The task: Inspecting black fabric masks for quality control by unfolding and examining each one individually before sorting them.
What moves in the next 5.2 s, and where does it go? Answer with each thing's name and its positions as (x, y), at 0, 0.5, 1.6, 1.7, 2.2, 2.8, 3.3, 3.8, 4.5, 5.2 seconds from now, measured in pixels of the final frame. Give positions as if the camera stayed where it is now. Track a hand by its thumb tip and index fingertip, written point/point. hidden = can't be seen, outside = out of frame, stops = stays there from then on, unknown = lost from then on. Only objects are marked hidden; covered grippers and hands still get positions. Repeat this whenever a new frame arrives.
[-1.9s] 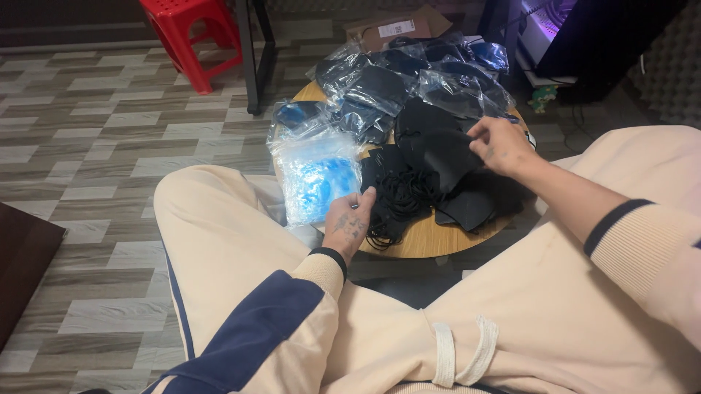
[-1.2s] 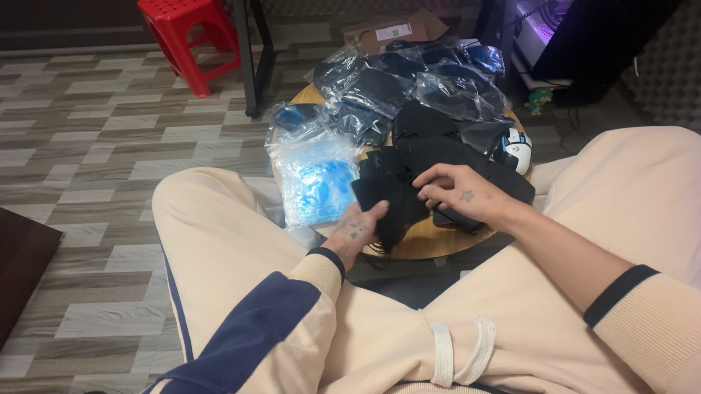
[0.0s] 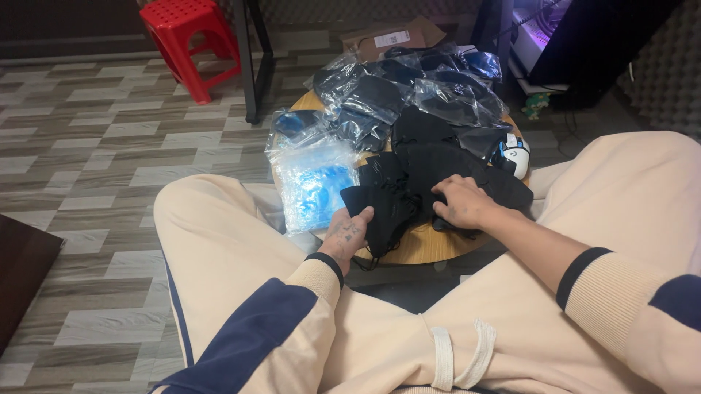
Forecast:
black fabric mask: (449, 175) (449, 172) (395, 207) (395, 208) (397, 213) (396, 211) (382, 219) stops
black fabric mask: hidden hidden hidden hidden hidden hidden (447, 167) (447, 167) (445, 172) (424, 181)
left hand: (371, 208)/(361, 212) (372, 207)/(363, 212) (406, 203)/(393, 196) (378, 181)/(384, 188) (375, 178)/(379, 200) (357, 169)/(381, 168) (360, 200)/(353, 212) (357, 198)/(350, 211) (356, 200)/(350, 210) (349, 202)/(341, 211)
right hand: (436, 204)/(434, 189) (442, 198)/(442, 189) (417, 197)/(417, 192) (419, 198)/(419, 193) (415, 194)/(410, 195) (413, 192)/(404, 201) (420, 196)/(416, 194) (437, 197)/(437, 182) (432, 204)/(430, 195) (446, 170)/(445, 160)

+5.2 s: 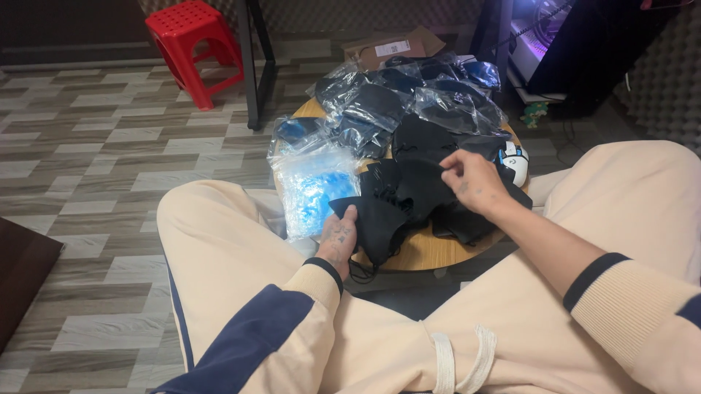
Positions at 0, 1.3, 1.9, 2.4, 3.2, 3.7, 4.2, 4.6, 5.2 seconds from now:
stack of black fabric masks: (376, 224) (392, 222) (390, 215) (392, 216) (382, 212) (382, 212) (381, 212) (376, 211) (387, 221)
black fabric mask: (424, 186) (395, 215) (393, 210) (394, 212) (383, 209) (383, 209) (382, 209) (377, 208) hidden
black fabric mask: hidden hidden hidden hidden (439, 171) (444, 175) (433, 181) (442, 173) (391, 211)
left hand: (349, 206)/(341, 216) (365, 179)/(371, 199) (349, 173)/(374, 169) (368, 171)/(385, 181) (360, 199)/(359, 209) (360, 199)/(360, 208) (361, 200)/(359, 206) (354, 197)/(351, 206) (386, 197)/(386, 203)
right hand: (446, 175)/(445, 166) (415, 194)/(415, 186) (406, 190)/(399, 202) (406, 190)/(402, 198) (444, 199)/(443, 182) (441, 212)/(438, 198) (449, 184)/(449, 181) (473, 153)/(469, 146) (422, 197)/(419, 192)

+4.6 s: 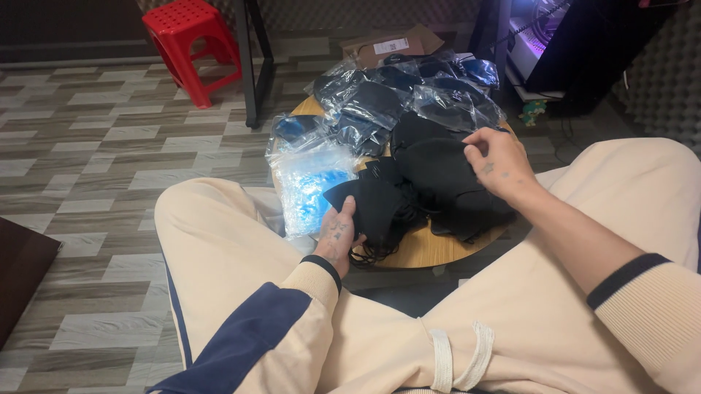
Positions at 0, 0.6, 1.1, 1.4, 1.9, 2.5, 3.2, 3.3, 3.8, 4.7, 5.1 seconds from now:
stack of black fabric masks: (375, 209) (385, 218) (389, 219) (392, 217) (391, 214) (388, 217) (384, 219) stops
black fabric mask: (440, 171) (390, 209) (394, 211) (394, 212) (394, 210) (389, 213) (385, 216) stops
black fabric mask: hidden hidden hidden hidden hidden hidden (446, 173) (446, 173) (444, 173) (433, 171) (426, 161)
left hand: (352, 195)/(349, 204) (384, 195)/(384, 201) (363, 169)/(379, 194) (375, 185)/(378, 204) (353, 171)/(383, 167) (365, 195)/(366, 209) (362, 197)/(358, 206) (363, 197)/(358, 206) (361, 198)/(356, 208) (362, 196)/(354, 206) (357, 191)/(349, 201)
right hand: (471, 150)/(467, 144) (420, 194)/(417, 189) (422, 199)/(424, 194) (420, 192)/(420, 192) (414, 190)/(405, 203) (414, 191)/(414, 193) (434, 202)/(430, 184) (434, 204)/(430, 189) (439, 207)/(435, 199) (431, 190)/(430, 190) (452, 158)/(450, 144)

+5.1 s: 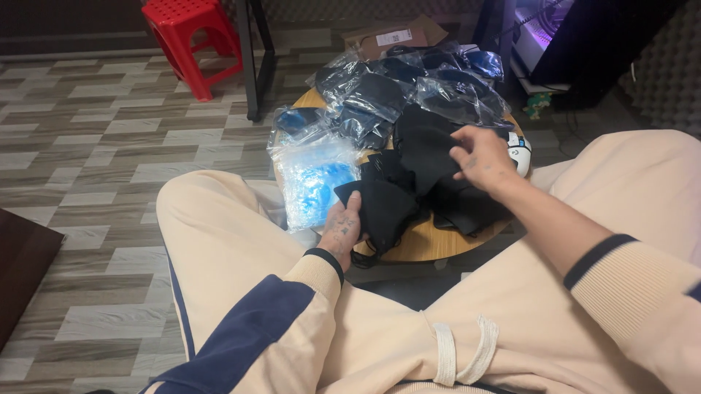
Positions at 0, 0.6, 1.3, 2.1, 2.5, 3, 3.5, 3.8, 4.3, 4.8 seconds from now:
stack of black fabric masks: (383, 210) (387, 214) (398, 213) (393, 211) (398, 210) (382, 210) stops
black fabric mask: (430, 154) (391, 204) (401, 207) (397, 206) (401, 205) (383, 207) (383, 206) (383, 207) (383, 208) (375, 203)
black fabric mask: hidden hidden hidden hidden hidden (454, 166) (453, 164) (453, 166) (450, 171) (420, 188)
left hand: (360, 185)/(352, 194) (376, 181)/(371, 188) (379, 174)/(377, 194) (353, 163)/(386, 162) (385, 186)/(387, 198) (359, 190)/(354, 199) (358, 190)/(352, 197) (358, 191)/(352, 198) (359, 190)/(351, 199) (362, 184)/(354, 194)
right hand: (457, 151)/(455, 137) (414, 186)/(409, 182) (423, 184)/(427, 180) (416, 182)/(409, 198) (417, 179)/(413, 189) (456, 190)/(458, 184) (457, 189)/(457, 185) (463, 186)/(465, 178) (474, 168)/(473, 161) (447, 168)/(440, 171)

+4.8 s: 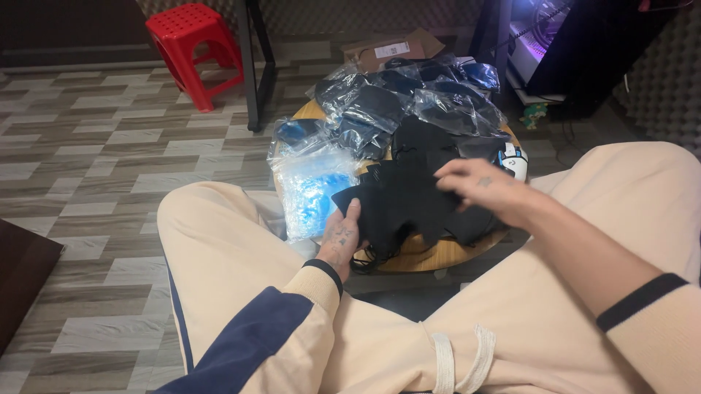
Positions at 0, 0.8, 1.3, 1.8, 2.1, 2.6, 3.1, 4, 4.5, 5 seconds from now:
stack of black fabric masks: (375, 218) (392, 221) (390, 219) (395, 218) (385, 221) (382, 219) (383, 220) (381, 217) (389, 223) (392, 222)
black fabric mask: (416, 197) (397, 214) (393, 213) (397, 213) (386, 217) (383, 216) (384, 217) (382, 214) hidden hidden
black fabric mask: hidden hidden hidden hidden hidden (448, 172) (448, 173) (456, 173) (394, 215) (397, 215)
left hand: (359, 194)/(352, 203) (372, 181)/(378, 204) (351, 174)/(378, 176) (374, 177)/(393, 186) (360, 202)/(362, 211) (353, 205)/(349, 212) (354, 204)/(351, 211) (352, 203)/(346, 210) (377, 193)/(376, 200) (371, 179)/(379, 198)
right hand: (442, 178)/(436, 181) (422, 201)/(423, 195) (415, 195)/(410, 207) (411, 194)/(407, 204) (424, 199)/(426, 200) (454, 194)/(456, 188) (458, 190)/(460, 185) (485, 157)/(482, 157) (419, 197)/(420, 194) (423, 197)/(425, 191)

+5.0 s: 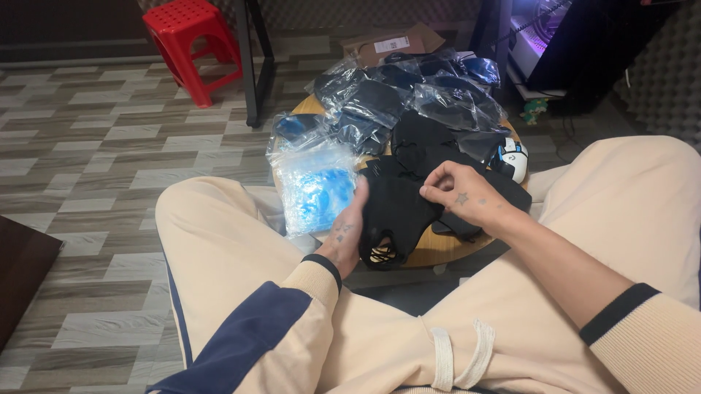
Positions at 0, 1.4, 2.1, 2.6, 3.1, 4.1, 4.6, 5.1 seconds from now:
stack of black fabric masks: (392, 218) (383, 216) (384, 216) (383, 215) (376, 214) (394, 220) stops
black fabric mask: (396, 210) (384, 211) (385, 213) (384, 212) (374, 209) hidden hidden hidden
black fabric mask: hidden (449, 164) (447, 167) (443, 162) (422, 221) (398, 215) (395, 212) (400, 215)
left hand: (370, 174)/(379, 194) (358, 203)/(355, 210) (360, 201)/(353, 207) (361, 199)/(353, 205) (358, 195)/(350, 200) (385, 181)/(369, 202) (352, 170)/(386, 167) (384, 192)/(384, 203)
right hand: (423, 192)/(425, 186) (434, 190)/(436, 186) (444, 193)/(444, 187) (470, 158)/(468, 149) (437, 192)/(426, 197) (414, 194)/(417, 190) (410, 190)/(402, 207) (413, 190)/(411, 199)

